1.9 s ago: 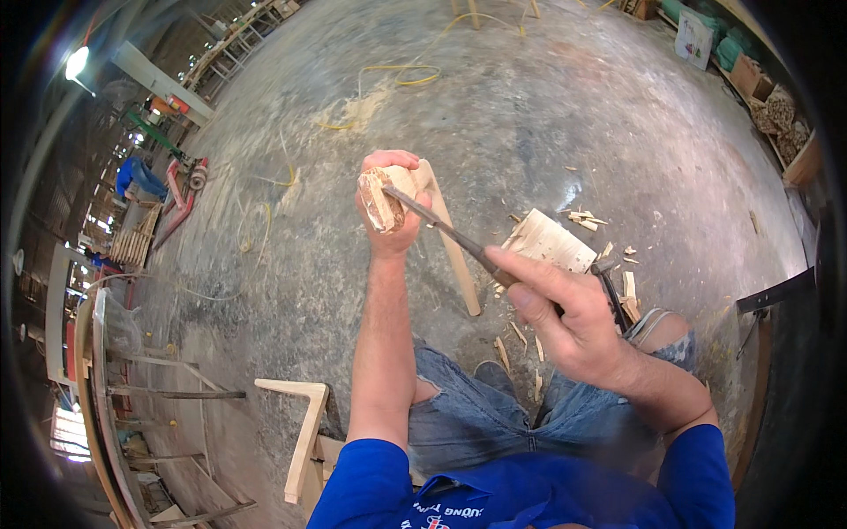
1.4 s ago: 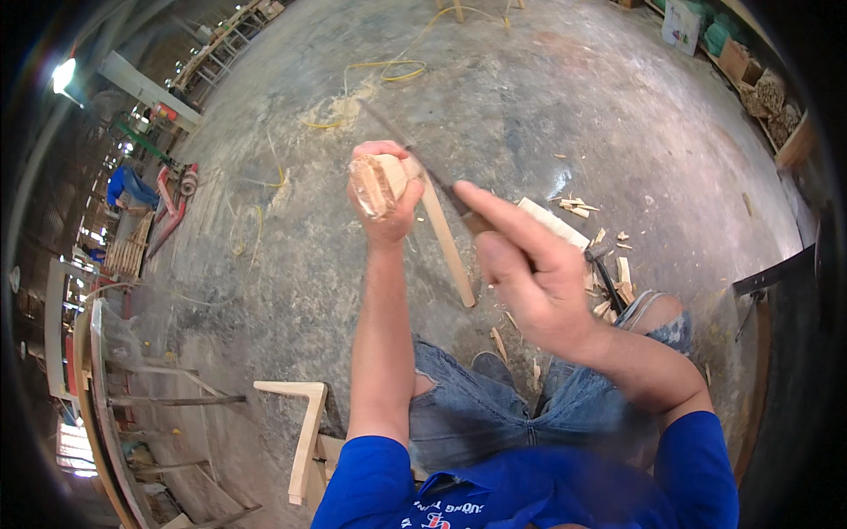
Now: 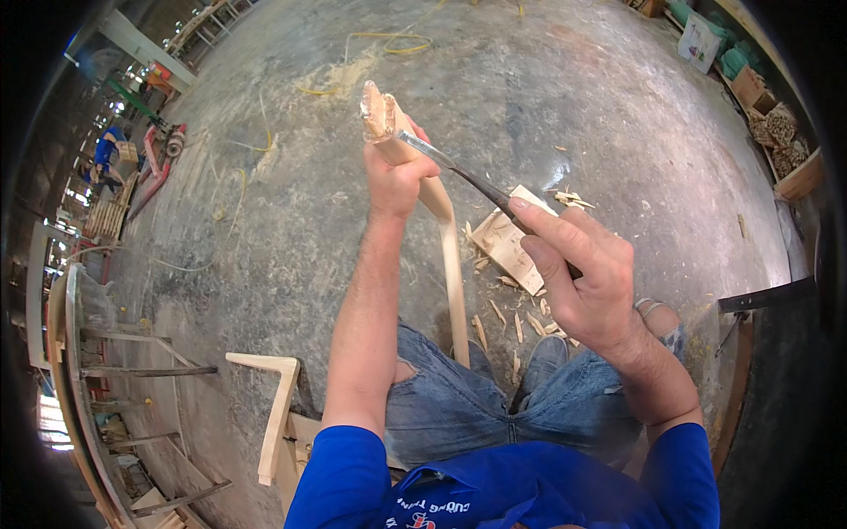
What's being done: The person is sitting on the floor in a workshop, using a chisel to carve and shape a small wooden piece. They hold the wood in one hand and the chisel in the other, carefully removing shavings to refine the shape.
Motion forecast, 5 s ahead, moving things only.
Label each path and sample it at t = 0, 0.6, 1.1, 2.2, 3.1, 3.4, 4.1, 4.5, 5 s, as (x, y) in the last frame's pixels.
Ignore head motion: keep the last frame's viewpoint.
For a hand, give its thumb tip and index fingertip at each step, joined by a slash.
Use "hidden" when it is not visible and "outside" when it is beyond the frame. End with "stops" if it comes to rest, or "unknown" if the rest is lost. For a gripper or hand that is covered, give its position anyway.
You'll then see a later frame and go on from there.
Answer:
L-shaped wooden piece with tenon end: (431, 193) (427, 198) (418, 206) (434, 215) (424, 217) (425, 217) (433, 205) (440, 205) (406, 215)
long metal chisel with dark wooden handle: (492, 194) (497, 194) (499, 205) (498, 214) (492, 218) (490, 217) (477, 205) (510, 188) (501, 207)
left hand: (425, 166)/(417, 132) (432, 169)/(422, 139) (427, 177)/(423, 141) (449, 178)/(449, 159) (443, 180)/(443, 154) (441, 178)/(443, 155) (435, 168)/(433, 143) (440, 172)/(437, 141) (426, 173)/(430, 150)
right hand: (531, 244)/(517, 199) (539, 246)/(523, 201) (548, 250)/(530, 211) (536, 251)/(520, 217) (535, 259)/(513, 220) (532, 261)/(510, 224) (515, 244)/(501, 205) (547, 233)/(539, 189) (544, 246)/(530, 209)

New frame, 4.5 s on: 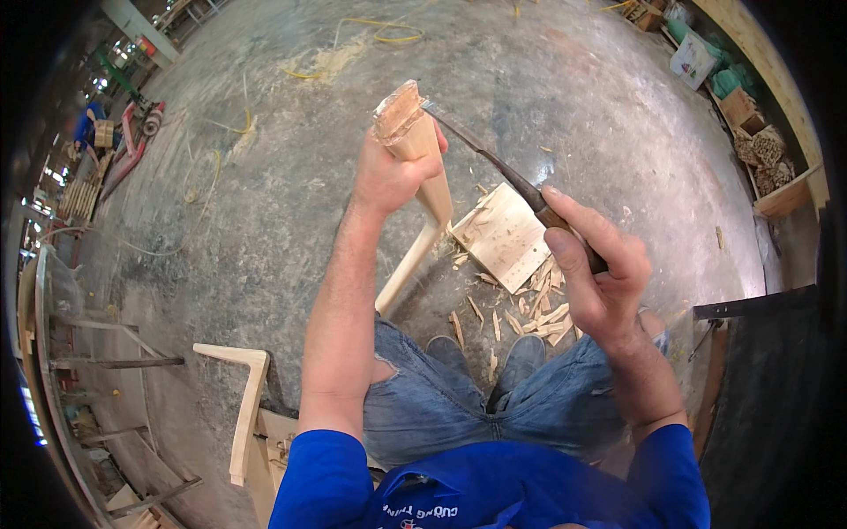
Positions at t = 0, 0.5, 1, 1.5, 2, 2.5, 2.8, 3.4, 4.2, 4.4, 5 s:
L-shaped wooden piece with tenon end: (433, 196) (394, 204) (394, 209) (440, 197) (443, 194) (447, 211) (438, 205) (445, 222) (441, 228) (434, 223) (421, 234)
long metal chisel with dark wooden handle: (519, 183) (507, 201) (505, 205) (502, 207) (546, 170) (522, 189) (527, 199) (528, 212) (527, 171) (519, 185) (517, 207)
left hand: (435, 161)/(435, 129) (419, 161)/(426, 137) (432, 164)/(430, 140) (446, 170)/(448, 144) (438, 175)/(440, 136) (443, 189)/(449, 143) (434, 193)/(443, 142) (444, 212)/(457, 173) (446, 221)/(463, 178) (421, 210)/(438, 173) (408, 216)/(428, 186)
right hand: (552, 232)/(551, 186) (547, 245)/(539, 205) (551, 250)/(535, 212) (546, 259)/(531, 218) (583, 216)/(576, 176) (559, 234)/(551, 200) (569, 244)/(559, 211) (574, 258)/(561, 220) (552, 219)/(552, 181) (555, 229)/(551, 193) (558, 245)/(548, 210)

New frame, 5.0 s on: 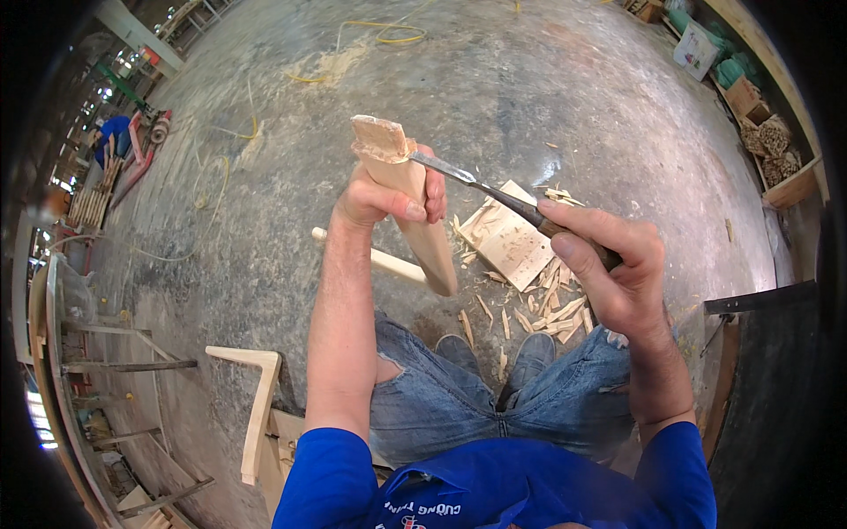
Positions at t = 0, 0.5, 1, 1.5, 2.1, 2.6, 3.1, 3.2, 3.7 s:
L-shaped wooden piece with tenon end: (422, 234) (418, 237) (427, 235) (434, 238) (446, 232) (460, 234) (455, 214) stops
long metal chisel with dark wooden handle: (515, 205) (516, 209) (482, 191) (484, 186) (512, 195) (524, 195) (516, 234) (512, 243) (510, 244)
left hand: (409, 216)/(428, 186) (411, 220)/(430, 188) (410, 194)/(427, 172) (408, 188)/(438, 166) (462, 226)/(472, 208) (475, 184)/(448, 165) (479, 210)/(459, 197) (480, 212)/(459, 198) (479, 216)/(463, 204)
right hand: (557, 241)/(545, 206) (559, 246)/(548, 212) (508, 243)/(507, 200) (506, 235)/(507, 192) (545, 225)/(533, 197) (538, 219)/(530, 188) (544, 272)/(532, 237) (545, 286)/(531, 249) (547, 300)/(528, 260)

